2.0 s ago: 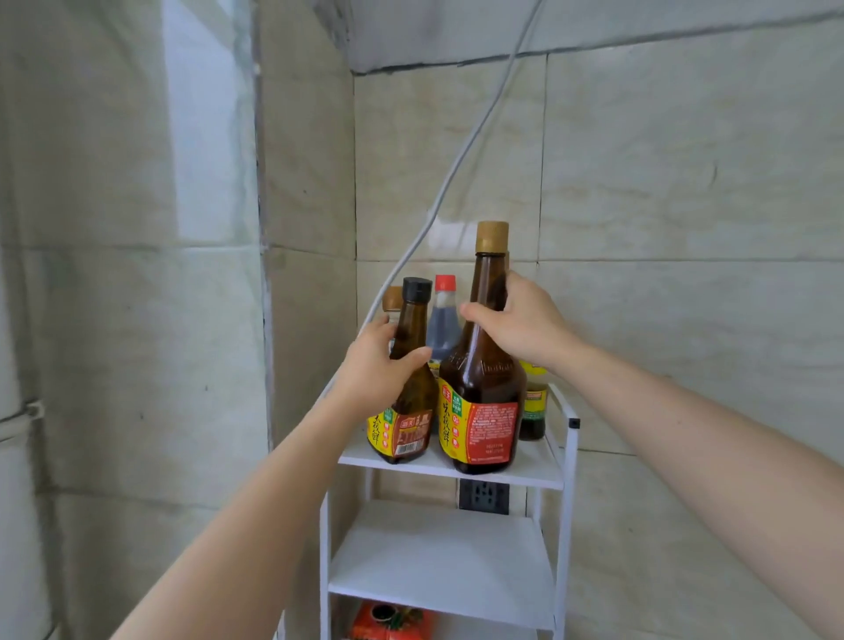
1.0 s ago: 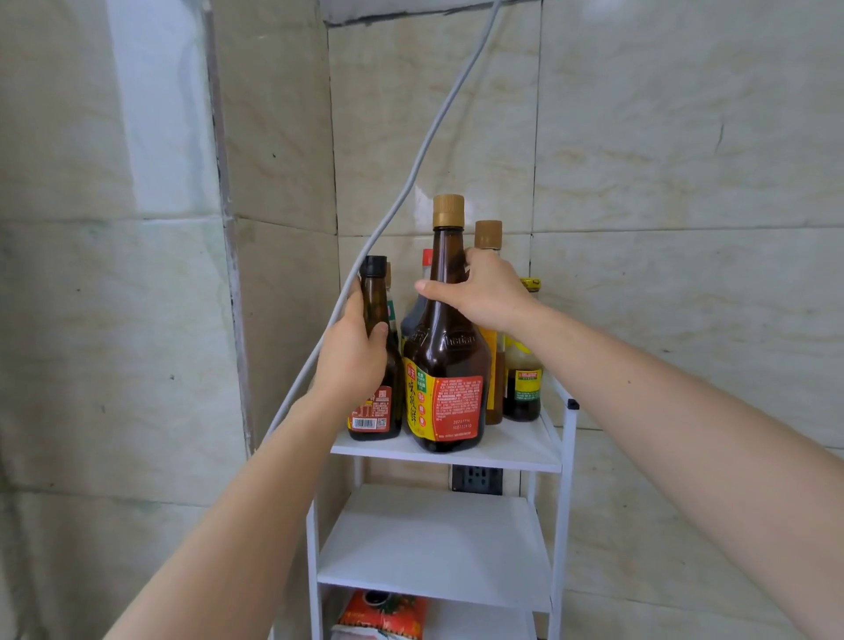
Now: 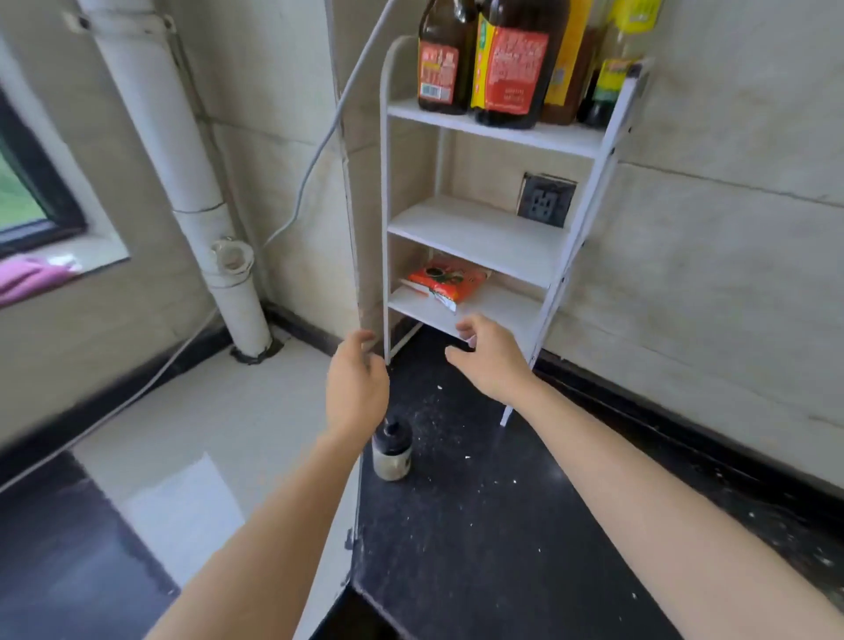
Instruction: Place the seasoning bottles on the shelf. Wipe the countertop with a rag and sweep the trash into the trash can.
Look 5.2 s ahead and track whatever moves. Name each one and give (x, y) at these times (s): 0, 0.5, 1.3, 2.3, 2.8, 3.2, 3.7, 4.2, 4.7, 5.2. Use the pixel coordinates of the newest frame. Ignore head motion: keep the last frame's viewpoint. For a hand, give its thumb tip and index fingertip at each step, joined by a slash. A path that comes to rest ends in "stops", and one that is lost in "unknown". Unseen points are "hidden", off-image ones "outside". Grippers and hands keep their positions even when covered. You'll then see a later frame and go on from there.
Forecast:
glass seasoning jar with black lid: (392, 449) (381, 445) (419, 233) (441, 177) stops
pink rag: (29, 277) (29, 277) (29, 277) (29, 277) (29, 277) (29, 277) outside (25, 291) (316, 373) (583, 584)
left hand: (370, 355)/(372, 333) (351, 505)/(342, 480) (387, 327)/(386, 330) (397, 225)/(390, 224) (305, 252)/(308, 235) (105, 369)/(103, 347) outside outside (266, 367)/(283, 368) (558, 550)/(557, 559)
right hand: (445, 348)/(454, 328) (376, 471)/(396, 417) (421, 259)/(433, 219) (429, 176)/(442, 161) (345, 228)/(355, 203) (182, 330)/(190, 306) (29, 290)/outside (36, 281)/(11, 281) (312, 362)/(306, 358) (647, 616)/(627, 617)

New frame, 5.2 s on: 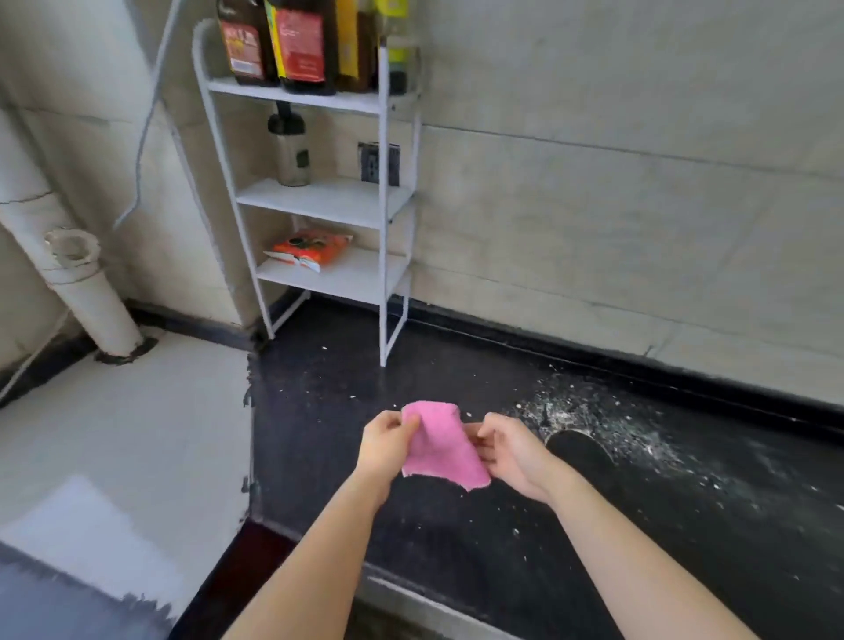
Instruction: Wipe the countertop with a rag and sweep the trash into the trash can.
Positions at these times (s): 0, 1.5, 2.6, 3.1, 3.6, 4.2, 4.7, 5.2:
pink rag: (442, 445) outside outside outside outside outside (801, 442) outside
left hand: (415, 419)/(417, 428) outside (769, 481)/(730, 454) (762, 479)/(728, 451) (757, 478)/(724, 450) (760, 476)/(727, 448) stops
right hand: (475, 442)/(462, 446) outside outside outside outside outside (808, 453)/(793, 430) outside

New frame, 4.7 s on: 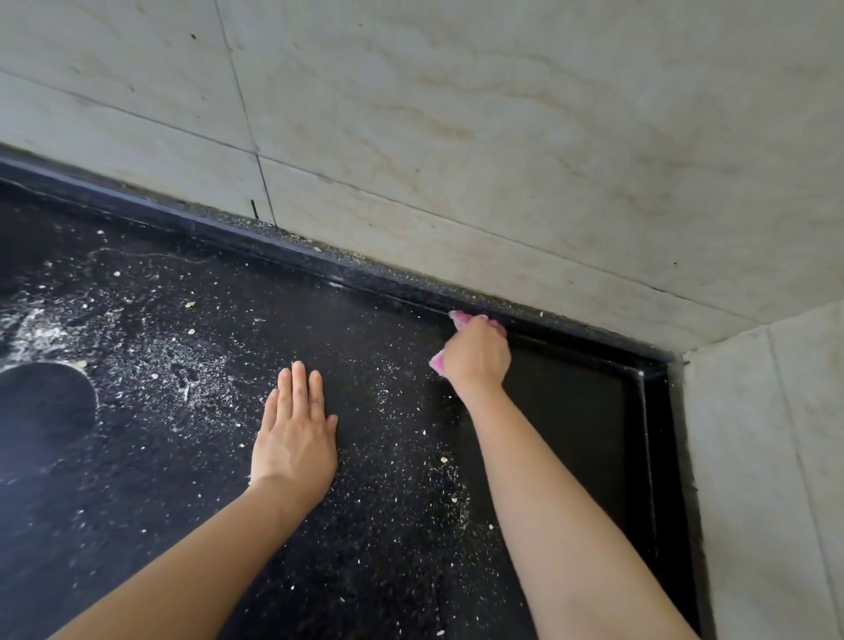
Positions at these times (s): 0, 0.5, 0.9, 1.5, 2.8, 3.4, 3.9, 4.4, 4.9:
pink rag: (462, 335) (529, 365) (362, 383) (389, 442) (615, 619) (529, 616) outside outside outside
left hand: (328, 408)/(303, 365) (329, 407)/(306, 362) (321, 406)/(306, 360) (169, 517)/(135, 466) (171, 524)/(140, 473) (197, 597)/(172, 532) (207, 622)/(182, 557) stops
right hand: (451, 355)/(457, 319) (541, 367)/(535, 332) (377, 399)/(365, 353) (405, 479)/(401, 415) outside/(637, 595) outside/(552, 575) outside outside outside

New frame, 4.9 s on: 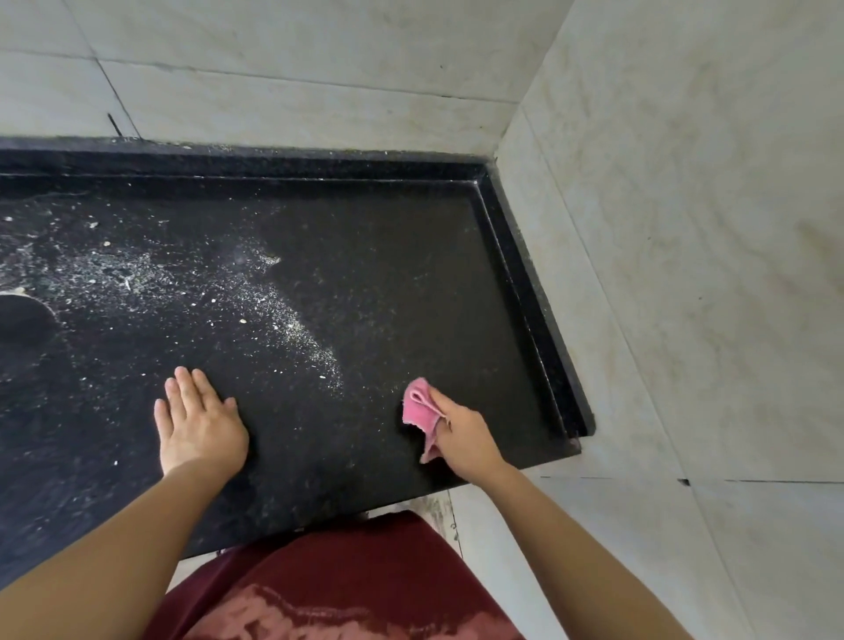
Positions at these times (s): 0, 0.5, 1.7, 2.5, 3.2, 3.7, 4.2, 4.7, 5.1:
pink rag: (422, 413) (433, 381) (208, 406) (149, 405) (201, 331) (332, 264) (145, 295) (195, 282) (48, 323)
left hand: (222, 399)/(185, 375) (214, 398)/(186, 366) (14, 428)/outside (17, 425)/outside (22, 424)/outside (21, 422)/outside (22, 422)/outside (22, 421)/outside outside
right hand: (435, 426)/(427, 385) (440, 412)/(446, 365) (229, 422)/(225, 374) (176, 420)/(155, 369) (216, 345)/(210, 297) (332, 276)/(339, 247) (165, 304)/(143, 260) (215, 294)/(207, 256) (81, 322)/(38, 293)

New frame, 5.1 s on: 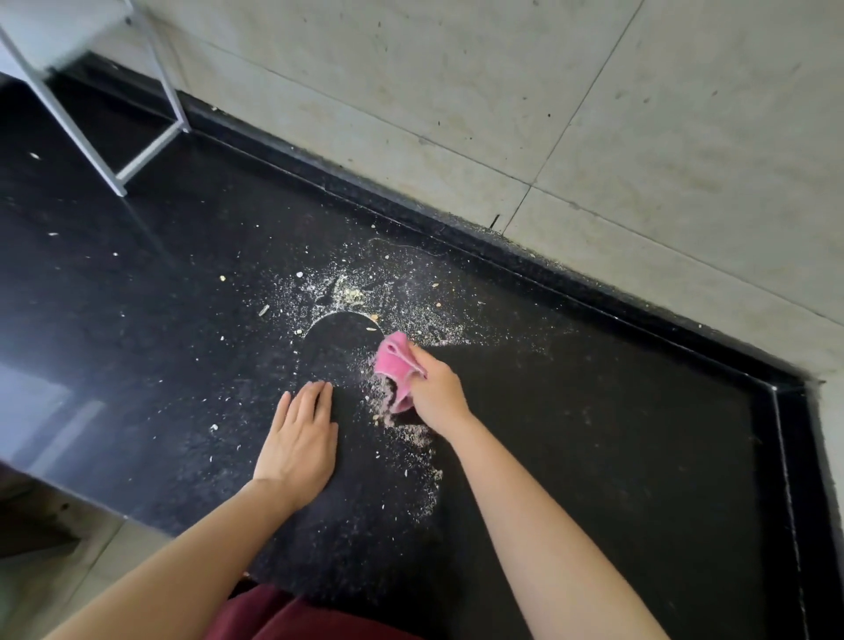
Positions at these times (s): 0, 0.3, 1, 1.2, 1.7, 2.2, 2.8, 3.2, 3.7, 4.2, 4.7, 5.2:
pink rag: (397, 366) (568, 349) (457, 323) (584, 323) (493, 284) (581, 309) (463, 256) (419, 257) (494, 292) (325, 313) (437, 349) (346, 353)
pale crumbs: (369, 323) (369, 323) (369, 323) (369, 323) (369, 323) (369, 323) (369, 323) (369, 323) (369, 323) (327, 287) (307, 324) (307, 324)
left hand: (333, 418)/(325, 376) (348, 349)/(339, 316) (356, 344)/(345, 319) (351, 346)/(340, 335) (356, 343)/(342, 340) (352, 345)/(338, 341) (353, 340)/(339, 343) (353, 342)/(342, 341) (223, 344)/(202, 316) (175, 345)/(153, 315) (179, 352)/(156, 322) (166, 352)/(147, 316)
right hand: (419, 377)/(402, 338) (574, 363)/(581, 330) (471, 332)/(464, 298) (587, 334)/(594, 309) (499, 289)/(505, 277) (591, 313)/(591, 320) (477, 255)/(472, 235) (429, 263)/(426, 244) (498, 308)/(500, 275) (340, 323)/(336, 286) (444, 373)/(458, 333) (354, 374)/(355, 330)

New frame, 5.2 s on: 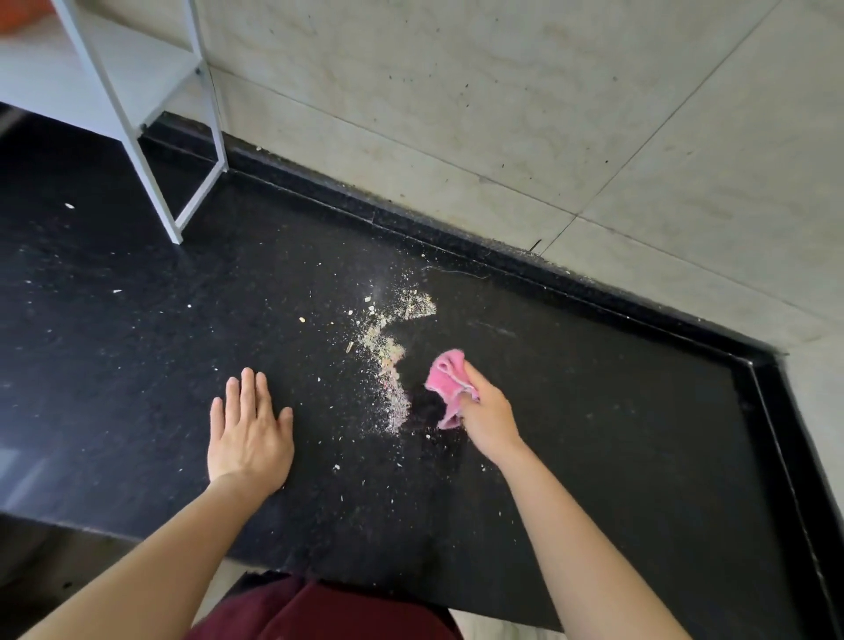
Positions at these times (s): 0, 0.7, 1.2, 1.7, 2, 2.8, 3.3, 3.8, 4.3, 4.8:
pink rag: (450, 383) (420, 433) (607, 519) (405, 483) (467, 497) (266, 474) (407, 438) (315, 400) (402, 368) (329, 360)
left hand: (282, 404)/(250, 370) (275, 467)/(246, 426) (273, 466)/(245, 426) (279, 469)/(251, 429) (236, 463)/(228, 414) (180, 443)/(165, 395) (179, 439)/(164, 392) (183, 439)/(167, 390) (183, 438)/(159, 392) (166, 411)/(161, 377)
right hand: (463, 402)/(453, 360) (432, 451)/(426, 403) (618, 558)/(611, 502) (424, 513)/(418, 450) (474, 534)/(479, 470) (280, 511)/(288, 444) (416, 474)/(424, 414) (325, 426)/(324, 376) (412, 395)/(419, 350) (340, 381)/(330, 337)

